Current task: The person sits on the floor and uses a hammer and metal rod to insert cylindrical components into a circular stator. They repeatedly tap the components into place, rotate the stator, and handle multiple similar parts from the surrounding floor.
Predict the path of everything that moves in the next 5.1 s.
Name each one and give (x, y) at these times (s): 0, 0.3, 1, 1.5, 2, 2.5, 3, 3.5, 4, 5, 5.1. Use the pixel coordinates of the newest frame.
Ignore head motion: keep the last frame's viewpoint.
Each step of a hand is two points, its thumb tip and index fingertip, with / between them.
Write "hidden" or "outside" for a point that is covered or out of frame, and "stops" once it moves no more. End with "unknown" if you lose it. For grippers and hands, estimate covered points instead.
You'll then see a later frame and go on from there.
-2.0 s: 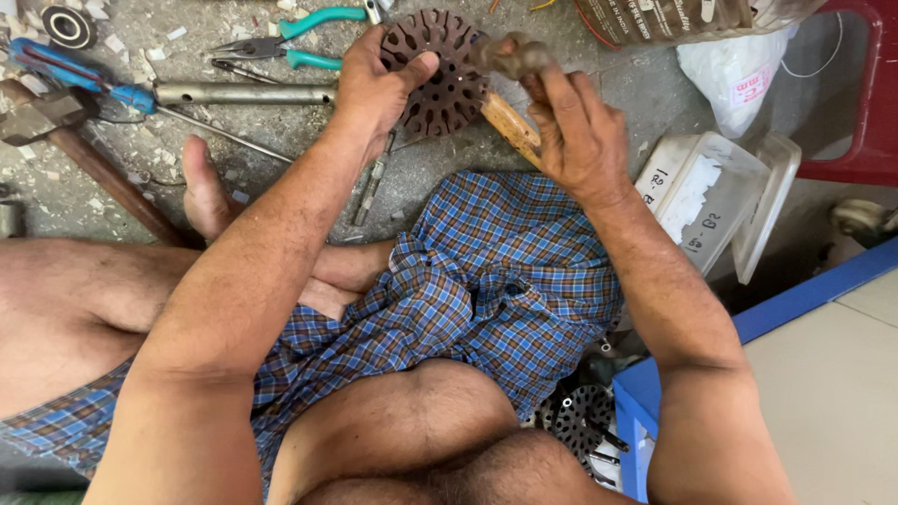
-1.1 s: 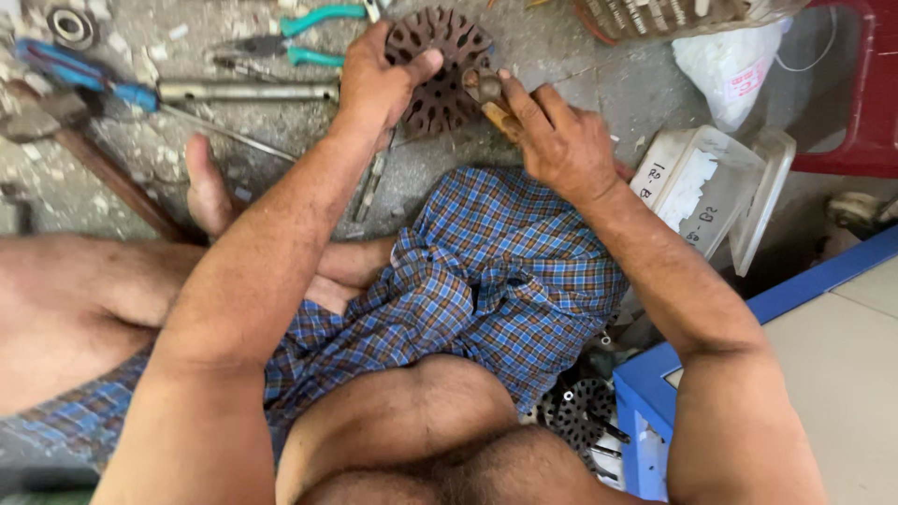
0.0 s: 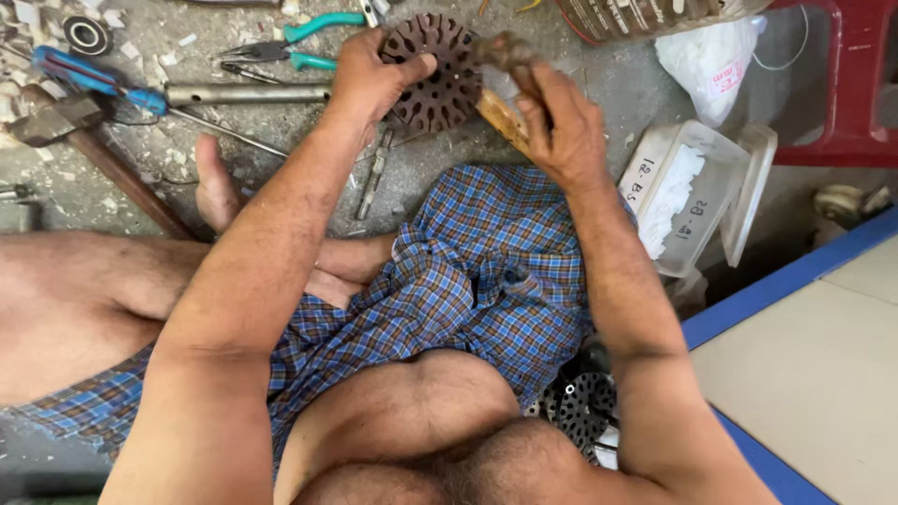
round rusty slotted stator: (429, 73) (438, 83) (430, 66) (430, 66) (434, 65) (435, 62) (468, 64) (469, 74) (448, 60) stops
small hammer with reddish-brown handle: (536, 87) (549, 75) (527, 101) (500, 113) (510, 105) (510, 102) (540, 80) (547, 75) (539, 68) (516, 120) (528, 111)
left hand: (431, 64)/(409, 35) (430, 61)/(427, 55) (415, 59)/(405, 60) (416, 59)/(408, 58) (422, 62)/(407, 59) (423, 55)/(413, 58) (443, 63)/(428, 69) (443, 81)/(440, 69) (427, 81)/(425, 71) (426, 84)/(413, 70) (427, 85)/(413, 71)
right hand: (523, 91)/(539, 55) (539, 88)/(561, 50) (513, 101)/(516, 75) (485, 123)/(486, 79) (498, 116)/(498, 82) (497, 111)/(504, 72) (504, 90)/(529, 55) (515, 74)/(541, 5) (525, 72)/(550, 16) (496, 113)/(484, 80) (499, 111)/(489, 76)

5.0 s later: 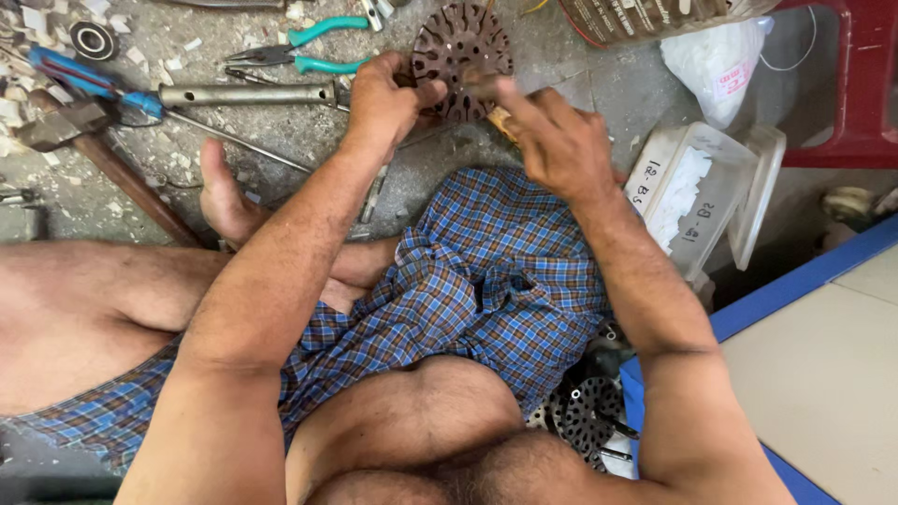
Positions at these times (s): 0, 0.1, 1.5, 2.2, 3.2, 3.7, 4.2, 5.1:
round rusty slotted stator: (462, 60) (459, 63) (501, 77) (402, 277) (317, 189) (217, 213) (158, 279) (231, 262)
small hammer with reddish-brown handle: (530, 123) (544, 115) (582, 71) (567, 75) stops
short steel shaft: (375, 194) (375, 194) (375, 194) (375, 194) (375, 194) (357, 166) (267, 290) (277, 307)
left hand: (439, 84)/(426, 70) (440, 86)/(427, 71) (459, 105)/(457, 77) (351, 357)/(333, 323) (285, 199)/(280, 182) (125, 227)/(135, 175) (101, 223)/(185, 232) (117, 238)/(270, 201)
right hand: (511, 116)/(501, 83) (514, 114)/(507, 80) (575, 68)/(583, 36) (457, 251)/(449, 210) (407, 192)/(386, 165) (356, 198)/(378, 175) (275, 333)/(267, 317) (252, 339)/(224, 338)

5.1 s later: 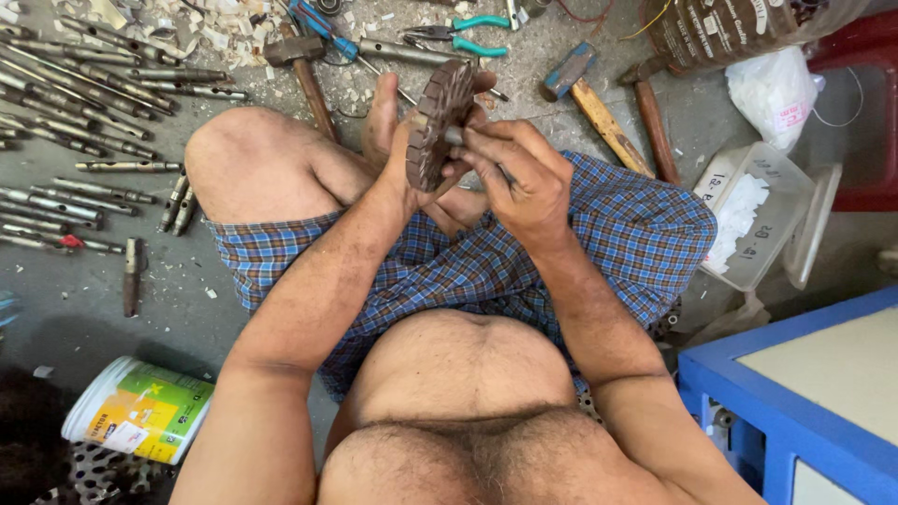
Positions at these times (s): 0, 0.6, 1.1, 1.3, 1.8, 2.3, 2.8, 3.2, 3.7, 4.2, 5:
round rusty slotted stator: (439, 123) (461, 92) (489, 118) (491, 113) (484, 117) (476, 106) (463, 113) (465, 108) (474, 97) (462, 84) (451, 79)
short steel shaft: (477, 146) (613, 123) (541, 132) (538, 142) (537, 139) (546, 135) (499, 32) outside outside outside outside
left hand: (388, 78)/(482, 85) (410, 52)/(431, 66) (459, 88)/(472, 86) (457, 88)/(471, 87) (464, 97)/(469, 87) (463, 96)/(461, 75) (464, 102)/(440, 80) (475, 110)/(450, 92) (462, 82)/(449, 85) (453, 75)/(433, 74) (471, 83)/(462, 81)
right hand: (469, 149)/(467, 128) (605, 131)/(622, 114) (525, 136)/(547, 97) (517, 143)/(530, 106) (501, 136)/(520, 110) (510, 136)/(531, 116) (400, 35)/(397, 10) outside outside outside outside

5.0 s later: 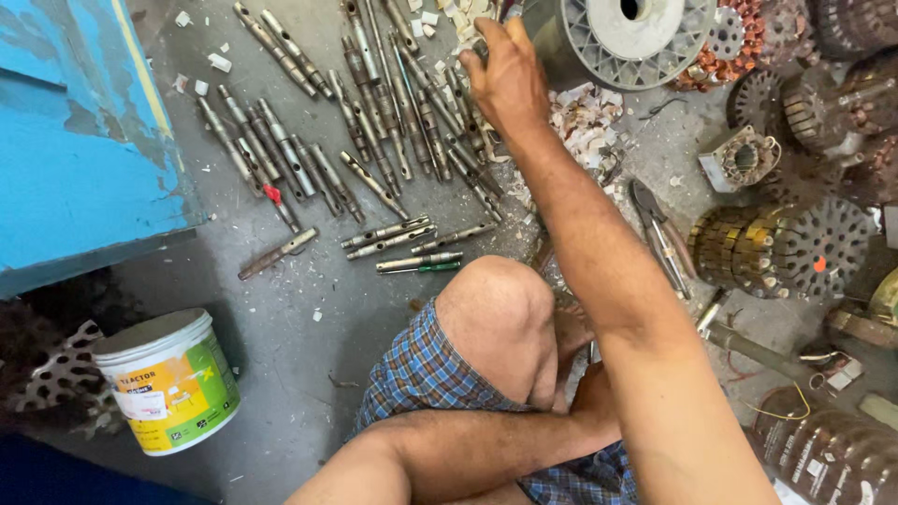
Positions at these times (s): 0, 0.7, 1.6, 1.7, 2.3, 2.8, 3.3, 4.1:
round rusty slotted stator: (648, 376) (645, 369) (673, 416) (672, 419) (682, 422) (674, 413) (670, 406) (670, 403)
short steel shaft: (673, 248) (612, 174) (727, 492) (716, 487) (708, 482) (707, 473) (696, 473) (747, 352)
small white insulation scrap: hidden (537, 174) (676, 420) stops
left hand: (666, 400)/(652, 381) (662, 377)/(646, 368) (668, 403)/(667, 392) (670, 407)/(669, 393) (683, 418)/(679, 398) (673, 406)/(666, 386) (681, 410)/(654, 383) (680, 406)/(648, 366)
right hand: (463, 53)/(478, 20) (549, 181)/(558, 169) (689, 456)/(697, 446) (683, 452)/(693, 443) (686, 448)/(703, 445) (687, 446)/(699, 443) (680, 445)/(690, 437) (721, 334)/(729, 323)

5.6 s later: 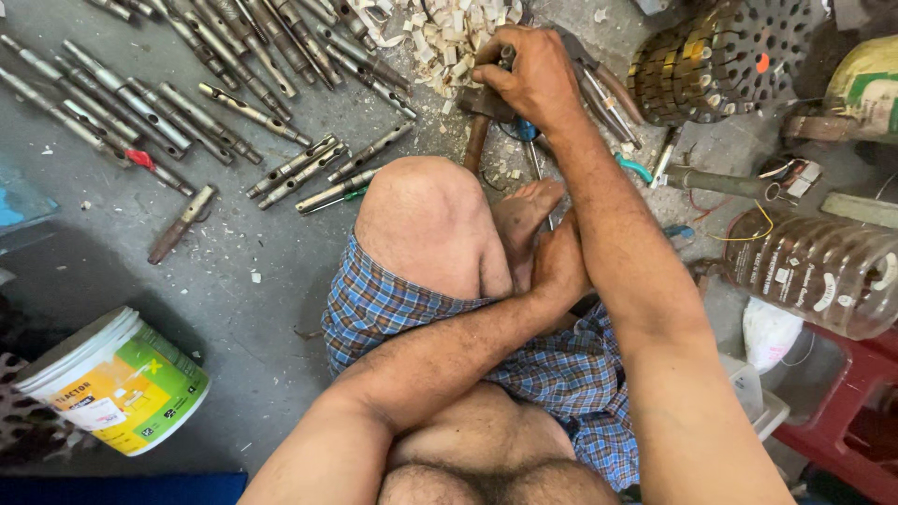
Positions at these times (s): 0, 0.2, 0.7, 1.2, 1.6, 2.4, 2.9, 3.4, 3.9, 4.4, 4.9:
round rusty slotted stator: hidden hidden hidden (600, 251) (578, 255) (571, 262) (573, 264) (575, 263) stops
short steel shaft: (507, 58) (496, 57) (508, 52) (692, 300) (662, 346) (636, 292) (610, 296) (608, 301) (627, 293) (627, 286) (620, 295)
left hand: (610, 245)/(591, 220) (611, 246)/(590, 220) (614, 249)/(588, 219) (609, 256)/(584, 228) (585, 261)/(565, 220) (576, 264)/(560, 225) (579, 264)/(566, 232) (580, 264)/(570, 229) (582, 265)/(568, 232) (582, 263)/(569, 223) (586, 263)/(572, 225)
right hand: (479, 74)/(484, 58) (471, 74)/(480, 51) (475, 57)/(488, 47) (650, 272)/(666, 280) (639, 331)/(650, 330) (613, 295)/(618, 286) (597, 298)/(612, 289) (600, 304)/(609, 299) (604, 299)/(615, 296) stops

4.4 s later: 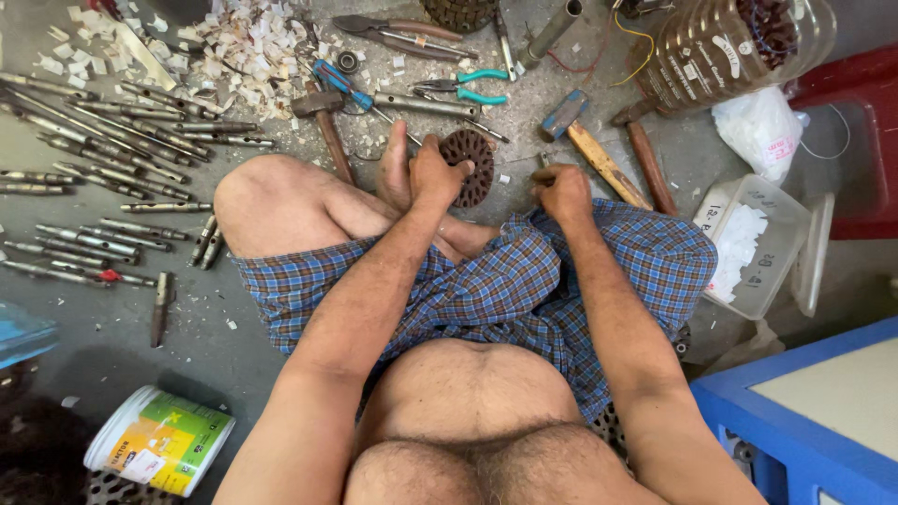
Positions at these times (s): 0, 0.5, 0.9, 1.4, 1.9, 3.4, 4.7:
round rusty slotted stator: (466, 167) (471, 165) (470, 167) (475, 166) (474, 166) (483, 152) (480, 147)
short steel shaft: (544, 166) (537, 175) (549, 163) (559, 158) (526, 178) (571, 172) (571, 172)
left hand: (470, 165)/(441, 143) (475, 164)/(445, 142) (476, 166)/(450, 147) (479, 165)/(452, 145) (480, 165)/(450, 145) (489, 146)/(462, 135) (481, 157)/(455, 140)
right hand: (534, 191)/(536, 176) (527, 190)/(528, 172) (535, 188)/(533, 177) (533, 188)/(534, 176) (519, 192)/(515, 172) (467, 229)/(463, 210) (469, 208)/(473, 181)

